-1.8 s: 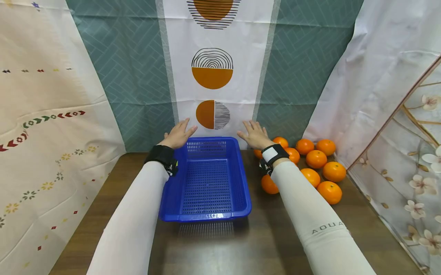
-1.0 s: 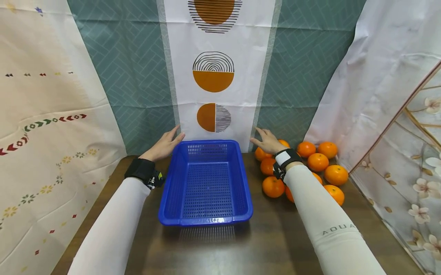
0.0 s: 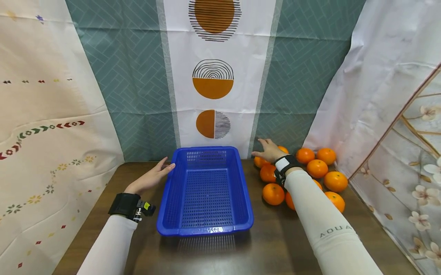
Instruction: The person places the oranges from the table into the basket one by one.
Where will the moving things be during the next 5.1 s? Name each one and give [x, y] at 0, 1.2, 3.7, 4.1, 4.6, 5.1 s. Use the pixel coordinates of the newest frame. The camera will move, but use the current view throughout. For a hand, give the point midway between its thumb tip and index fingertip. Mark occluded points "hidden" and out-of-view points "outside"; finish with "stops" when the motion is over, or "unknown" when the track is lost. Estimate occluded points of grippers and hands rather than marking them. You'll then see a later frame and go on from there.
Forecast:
orange: [262, 160] [262, 160] [257, 154] [255, 149] [249, 142] [246, 140]
left hand: [167, 161] [173, 173] stops
right hand: [254, 146] [255, 153] [252, 154] [251, 150] [244, 142] [242, 139]

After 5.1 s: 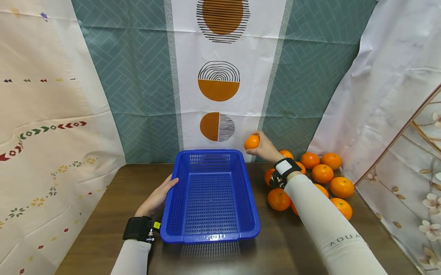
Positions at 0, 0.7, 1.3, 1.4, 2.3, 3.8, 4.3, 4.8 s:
orange: [252, 143] [237, 140] [217, 149] [215, 151] [200, 164] [193, 173] stops
right hand: [248, 142] [230, 140] [210, 150] [208, 151] [194, 165] [188, 173] [188, 171] [189, 163]

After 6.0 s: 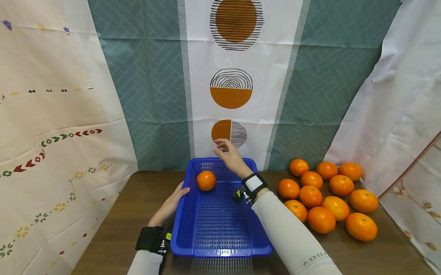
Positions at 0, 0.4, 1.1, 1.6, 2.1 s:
right hand: [212, 145] [220, 137] [244, 132] [260, 136] [271, 145]

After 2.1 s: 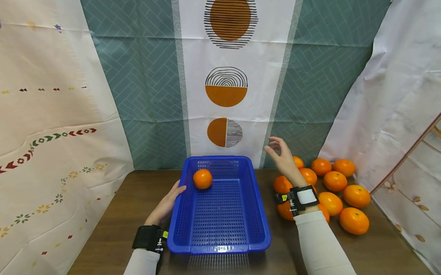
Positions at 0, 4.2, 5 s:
orange: [283, 186] [278, 169] [273, 161]
right hand: [266, 143] [271, 168] [265, 158]

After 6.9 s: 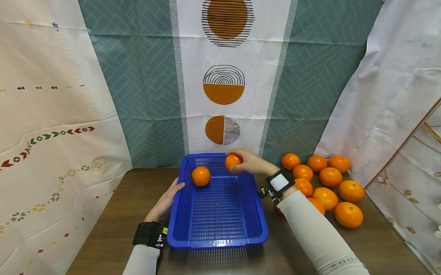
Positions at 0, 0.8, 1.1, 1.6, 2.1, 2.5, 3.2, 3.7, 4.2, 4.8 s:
orange: [234, 163] [226, 166] [223, 169] [221, 173] stops
right hand: [227, 162] [218, 166] [215, 168] [213, 171] [212, 174] [212, 176] [210, 175] [211, 171] [211, 167] [211, 161]

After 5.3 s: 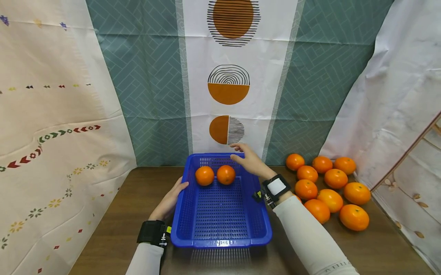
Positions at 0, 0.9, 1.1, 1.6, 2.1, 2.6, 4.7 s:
right hand: [229, 151] [250, 150] [254, 152] [265, 159] [271, 173] [277, 189] [278, 206]

